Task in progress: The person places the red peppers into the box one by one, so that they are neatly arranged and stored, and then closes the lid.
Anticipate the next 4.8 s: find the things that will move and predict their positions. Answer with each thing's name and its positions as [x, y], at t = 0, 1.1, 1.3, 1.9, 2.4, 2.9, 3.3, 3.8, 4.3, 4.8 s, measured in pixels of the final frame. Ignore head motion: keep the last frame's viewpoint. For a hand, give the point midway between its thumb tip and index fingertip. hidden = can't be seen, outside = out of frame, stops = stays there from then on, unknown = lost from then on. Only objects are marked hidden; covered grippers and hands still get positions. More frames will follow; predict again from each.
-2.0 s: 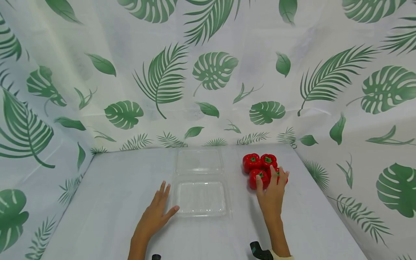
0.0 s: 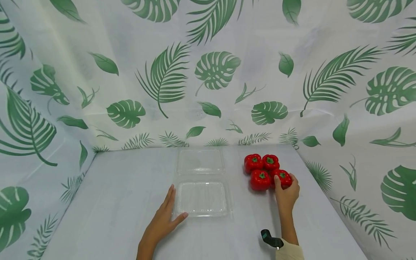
red bell pepper: [281, 179] [290, 180] [292, 179] [293, 175] [289, 172] [272, 168] [259, 167] [239, 171] [216, 179] [203, 186]
right hand: [291, 174] [300, 176] [304, 175] [306, 171] [299, 168] [282, 167] [269, 165] [250, 169] [227, 176] [211, 184]

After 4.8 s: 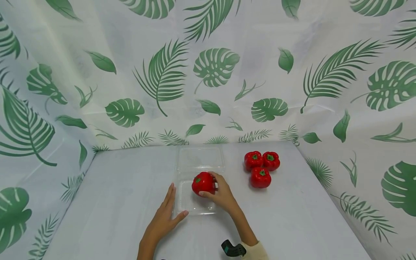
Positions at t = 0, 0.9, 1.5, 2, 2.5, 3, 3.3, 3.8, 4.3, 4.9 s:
red bell pepper: [203, 184] [193, 187] [191, 184] stops
right hand: [211, 182] [198, 186] [193, 183] [193, 182] [197, 182] [196, 181] [197, 182] [198, 181] [198, 182] [202, 181]

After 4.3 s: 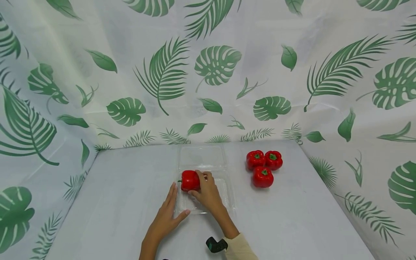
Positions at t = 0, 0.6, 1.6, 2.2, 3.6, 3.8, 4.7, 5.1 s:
right hand: [200, 181] [204, 181] [217, 170] [247, 161] [270, 174] stops

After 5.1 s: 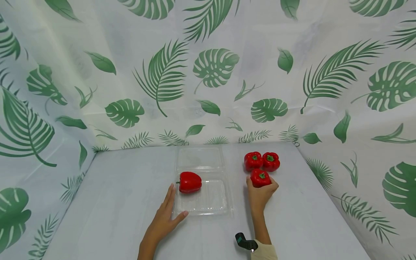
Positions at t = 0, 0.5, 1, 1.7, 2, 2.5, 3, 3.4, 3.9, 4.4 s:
red bell pepper: [261, 178] [262, 179] [259, 177] [248, 173] [245, 172] [238, 170] [228, 172] [221, 174] [218, 175] [215, 178]
right hand: [266, 176] [267, 176] [265, 175] [254, 171] [252, 171] [246, 170] [236, 172] [228, 174] [223, 175] [220, 178]

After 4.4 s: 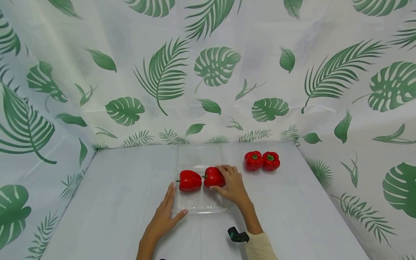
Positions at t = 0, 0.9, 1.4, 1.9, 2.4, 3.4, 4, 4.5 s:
right hand: [220, 177] [219, 179] [219, 179] [219, 179] [218, 179] [222, 176] [255, 171] [274, 167]

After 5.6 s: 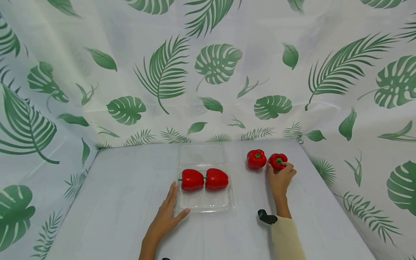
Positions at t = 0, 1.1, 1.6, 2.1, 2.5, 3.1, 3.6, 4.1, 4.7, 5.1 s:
red bell pepper: [278, 162] [282, 174] [280, 173] [272, 170] [258, 167] [242, 169] [219, 179] [205, 188] [195, 194] [192, 197]
right hand: [283, 163] [291, 173] [290, 171] [282, 165] [268, 164] [250, 166] [226, 177] [210, 187] [199, 193] [195, 196]

